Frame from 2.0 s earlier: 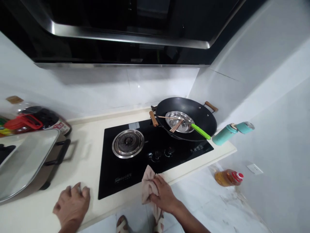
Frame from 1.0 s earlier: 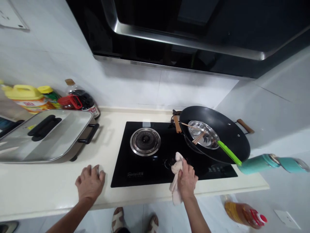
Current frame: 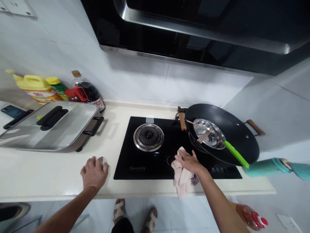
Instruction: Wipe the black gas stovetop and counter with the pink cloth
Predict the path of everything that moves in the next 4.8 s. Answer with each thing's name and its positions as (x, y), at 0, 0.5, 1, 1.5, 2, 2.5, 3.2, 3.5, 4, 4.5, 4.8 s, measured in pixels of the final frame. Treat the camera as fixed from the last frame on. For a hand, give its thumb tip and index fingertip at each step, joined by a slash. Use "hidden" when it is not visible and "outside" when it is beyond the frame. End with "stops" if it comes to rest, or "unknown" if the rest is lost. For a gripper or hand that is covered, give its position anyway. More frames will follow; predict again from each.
pink cloth: (184, 172) (186, 184) (202, 180) (199, 168) (198, 164) (178, 146) (142, 164) (153, 166) (180, 173) (208, 180) (170, 180)
right hand: (175, 156)/(177, 152) (173, 180)/(176, 169) (200, 160)/(199, 161) (195, 150)/(194, 147) (193, 150)/(198, 151) (167, 144)/(169, 144) (131, 174)/(138, 157) (145, 179)/(149, 167) unknown

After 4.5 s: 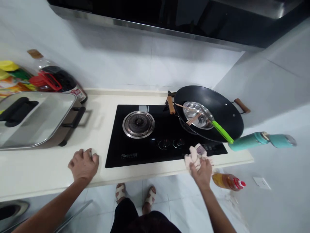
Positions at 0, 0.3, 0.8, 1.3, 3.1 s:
pink cloth: (197, 159) (161, 163) (108, 176) (133, 162) (147, 163)
left hand: (94, 155)/(90, 150) (94, 156)/(91, 151) (92, 158)/(91, 153) (121, 162)/(119, 150) (158, 174)/(159, 165)
right hand: (192, 161)/(200, 157) (154, 174)/(160, 165) (106, 189)/(106, 178) (145, 159)/(142, 152) (159, 161)/(158, 154)

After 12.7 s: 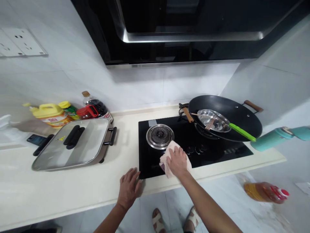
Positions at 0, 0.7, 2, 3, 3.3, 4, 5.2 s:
pink cloth: (173, 159) (150, 173) (209, 146) (181, 169) (173, 149) (190, 142) (181, 131)
left hand: (139, 180)/(140, 173) (135, 179)/(134, 169) (139, 180)/(137, 173) (139, 181)/(137, 173) (135, 173)/(134, 166) stops
right hand: (170, 157)/(171, 149) (144, 176)/(145, 167) (204, 143)/(201, 139) (177, 168)/(176, 163) (170, 147)/(168, 144) (196, 150)/(188, 141) (178, 130)/(179, 126)

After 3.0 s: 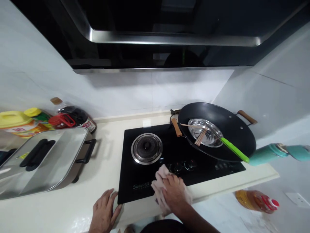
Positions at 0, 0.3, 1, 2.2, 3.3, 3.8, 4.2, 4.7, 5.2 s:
pink cloth: (168, 188) (160, 164) (179, 155) (171, 141) (119, 171) (122, 165) (133, 136) (162, 138) (155, 168)
left hand: (118, 204)/(117, 193) (114, 194)/(114, 185) (114, 193)/(114, 186) (114, 196)/(114, 188) (111, 198)/(106, 186) (111, 198)/(108, 185) (110, 197)/(110, 188) (111, 195)/(111, 187) (113, 194)/(112, 187)
right hand: (163, 187)/(162, 180) (156, 162)/(156, 157) (185, 165)/(178, 153) (168, 140)/(169, 135) (115, 182)/(113, 171) (117, 174)/(114, 163) (132, 138)/(130, 132) (159, 141)/(160, 134) (149, 177)/(151, 167)

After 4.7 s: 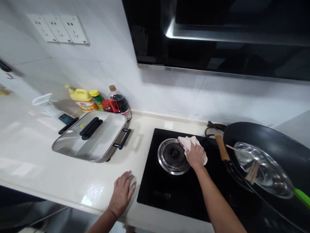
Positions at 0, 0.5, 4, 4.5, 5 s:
pink cloth: (193, 148) (178, 178) (143, 126) (133, 159) (141, 139)
left hand: (134, 185)/(134, 177) (135, 185)/(135, 177) (147, 125)/(141, 122) (134, 168)/(133, 159) (146, 135)/(139, 129)
right hand: (188, 151)/(191, 143) (171, 185)/(174, 175) unknown

